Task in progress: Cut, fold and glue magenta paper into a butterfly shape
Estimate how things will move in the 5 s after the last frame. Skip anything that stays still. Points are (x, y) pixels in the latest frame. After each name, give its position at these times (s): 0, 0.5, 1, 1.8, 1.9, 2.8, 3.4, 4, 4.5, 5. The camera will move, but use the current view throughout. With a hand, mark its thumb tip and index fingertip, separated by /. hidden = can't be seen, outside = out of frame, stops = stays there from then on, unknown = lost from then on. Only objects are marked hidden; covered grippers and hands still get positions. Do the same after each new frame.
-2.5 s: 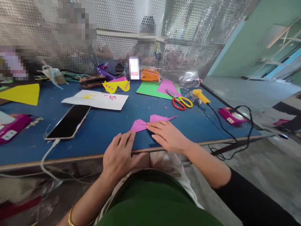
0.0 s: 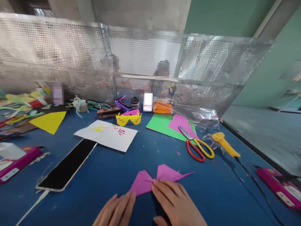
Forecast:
right hand: (152, 217)/(150, 187) (153, 210)/(150, 186) (159, 208)/(150, 187) (164, 207)/(152, 188) (164, 207)/(152, 187) (163, 207)/(152, 188) (163, 207)/(152, 188) (173, 199)/(162, 182) (178, 195)/(174, 176) (189, 191)/(181, 173)

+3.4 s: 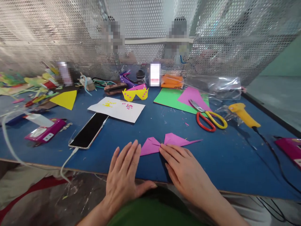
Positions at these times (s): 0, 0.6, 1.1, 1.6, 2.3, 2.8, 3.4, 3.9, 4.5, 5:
folded magenta paper butterfly: (161, 144) (162, 144) (162, 144) (162, 145) (161, 144) (162, 143) (161, 142) (161, 141) (162, 114) (158, 121)
left hand: (157, 183)/(142, 147) (168, 189)/(159, 153) (175, 189)/(163, 149) (172, 183)/(163, 148) (188, 179)/(180, 150) (193, 187)/(180, 149) (194, 187)/(181, 148) (166, 152)/(176, 148) (167, 112)/(164, 105) (161, 115)/(159, 117)
right hand: (168, 163)/(159, 150) (177, 158)/(168, 146) (182, 156)/(179, 142) (194, 154)/(186, 141) (191, 150)/(185, 140) (190, 152)/(184, 140) (200, 149)/(191, 139) (185, 142)/(183, 146) (174, 109)/(174, 107) (176, 108)/(174, 110)

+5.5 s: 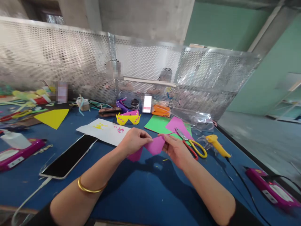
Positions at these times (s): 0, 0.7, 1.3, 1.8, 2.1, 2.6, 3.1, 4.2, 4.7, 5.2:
folded magenta paper butterfly: (147, 147) (151, 146) (153, 145) (154, 146) (155, 147) (157, 145) (159, 147) (154, 150) stops
left hand: (153, 139)/(151, 140) (153, 142)/(149, 147) (155, 143)/(152, 147) (156, 143)/(153, 148) (156, 143)/(152, 148) (155, 144)/(153, 149) (158, 146)/(156, 151) (158, 144)/(156, 149) (154, 142)/(152, 149) (155, 143)/(152, 150)
right hand: (164, 134)/(160, 137) (168, 132)/(165, 131) (170, 130)/(168, 129) (166, 132)/(163, 132) (166, 131)/(164, 134) (172, 130)/(169, 129) (168, 132)/(165, 133) (165, 134)/(164, 137) (167, 132)/(166, 137) (161, 137)/(159, 139)

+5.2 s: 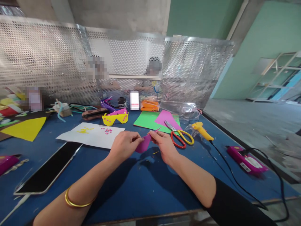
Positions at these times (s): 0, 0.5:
right hand: (149, 131)/(147, 133) (154, 126)/(152, 125)

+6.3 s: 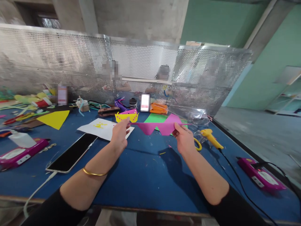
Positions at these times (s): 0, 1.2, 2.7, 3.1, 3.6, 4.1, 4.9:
folded magenta paper butterfly: (157, 127) (155, 170) (155, 168) stops
left hand: (129, 116)/(127, 116) (148, 197)/(154, 193) (151, 186)/(151, 192) (151, 185)/(148, 191) (150, 185)/(147, 189) (148, 182)/(145, 192) (148, 179)/(147, 182)
right hand: (178, 121)/(176, 120) (163, 205)/(154, 198) (162, 190)/(160, 192) (161, 190)/(162, 194) (162, 189)/(162, 191) (158, 210)/(151, 196) (152, 207)/(149, 192)

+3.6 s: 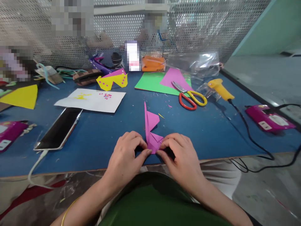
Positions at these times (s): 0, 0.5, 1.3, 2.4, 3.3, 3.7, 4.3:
left hand: (148, 147)/(146, 151) (145, 145)/(144, 154) (146, 142)/(145, 145) (136, 156)/(152, 142) (138, 164)/(152, 151) (140, 169)/(152, 153) (142, 171)/(151, 154)
right hand: (161, 149)/(161, 151) (158, 166)/(150, 156) (152, 165)/(148, 153) (151, 166)/(146, 154) (160, 170)/(153, 156) (157, 168)/(150, 155) (160, 171)/(152, 157)

